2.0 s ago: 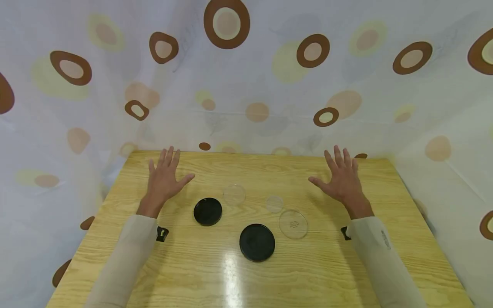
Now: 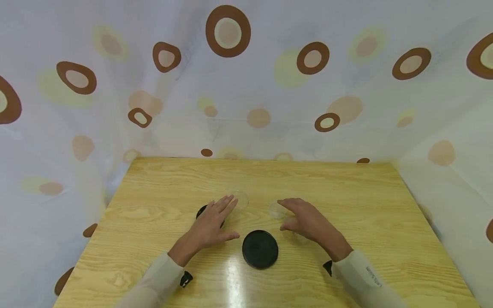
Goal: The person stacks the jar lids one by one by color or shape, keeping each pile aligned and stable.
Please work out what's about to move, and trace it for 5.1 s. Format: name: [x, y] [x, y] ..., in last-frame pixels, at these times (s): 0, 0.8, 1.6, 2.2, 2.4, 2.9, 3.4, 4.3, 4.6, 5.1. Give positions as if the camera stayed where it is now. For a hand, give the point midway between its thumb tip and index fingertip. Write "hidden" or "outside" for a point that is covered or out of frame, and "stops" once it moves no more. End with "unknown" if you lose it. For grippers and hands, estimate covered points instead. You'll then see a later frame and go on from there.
large black lid: [260, 249] [260, 249] [261, 248] [260, 249] [260, 249] [259, 249] [253, 246] [241, 247] stops
left hand: [244, 215] [248, 227] [253, 242] [255, 243] unknown
right hand: [285, 213] [281, 225] [277, 238] [275, 241] [273, 242] [271, 242] [264, 239] [255, 241] [254, 242] [258, 233]

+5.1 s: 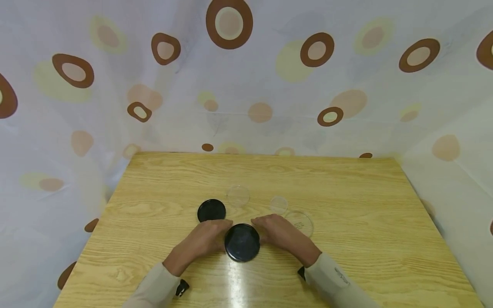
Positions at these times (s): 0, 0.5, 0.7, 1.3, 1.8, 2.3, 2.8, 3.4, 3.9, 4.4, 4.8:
left hand: [237, 234] [229, 218] [226, 216] [216, 209] [211, 209] [212, 212] [211, 212] [210, 211] [212, 211] [214, 212] [218, 213]
right hand: [259, 229] [249, 219] [244, 214] [235, 209] [229, 212] [229, 210] [227, 212] [227, 212] [227, 210] [230, 211] [232, 211]

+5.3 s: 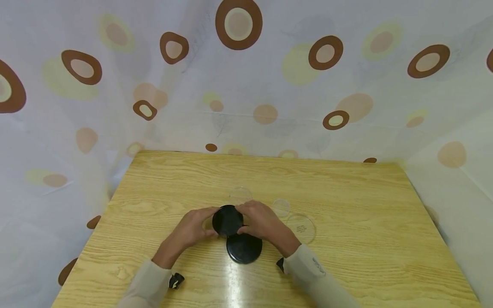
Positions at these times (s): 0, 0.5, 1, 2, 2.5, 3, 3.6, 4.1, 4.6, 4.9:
small black lid: [227, 221] [238, 224] [244, 230] [243, 242] [242, 244] [244, 243] [250, 245] stops
left hand: [227, 219] [234, 222] [237, 227] [242, 236] [241, 239] [241, 240] [244, 237] [254, 234] [268, 226] unknown
right hand: [242, 218] [248, 221] [253, 226] [258, 236] [258, 238] [259, 238] [265, 235] [278, 227] [290, 220] [295, 218]

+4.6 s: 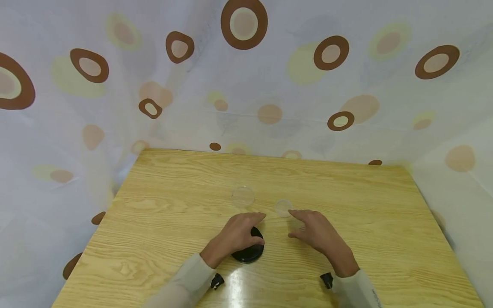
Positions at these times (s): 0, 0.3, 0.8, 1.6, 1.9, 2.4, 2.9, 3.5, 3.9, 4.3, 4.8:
right hand: [293, 221] [298, 219] [308, 217] [320, 219] [322, 220] [322, 224] [321, 226] [319, 227] [319, 228] stops

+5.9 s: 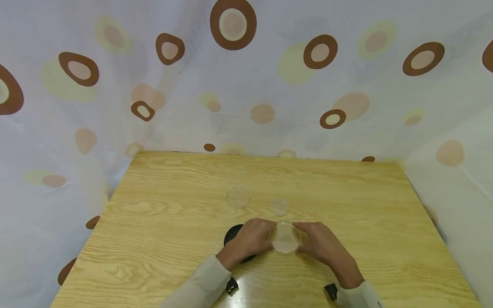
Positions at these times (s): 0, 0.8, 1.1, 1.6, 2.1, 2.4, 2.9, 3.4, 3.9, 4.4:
left hand: [279, 235] [273, 241] [273, 242] [273, 243] [271, 242] [269, 231] [263, 220] [253, 210] [245, 203] [241, 199]
right hand: [299, 234] [293, 241] [293, 245] [293, 243] [293, 242] [291, 232] [280, 217] [270, 205] [263, 200] [257, 197]

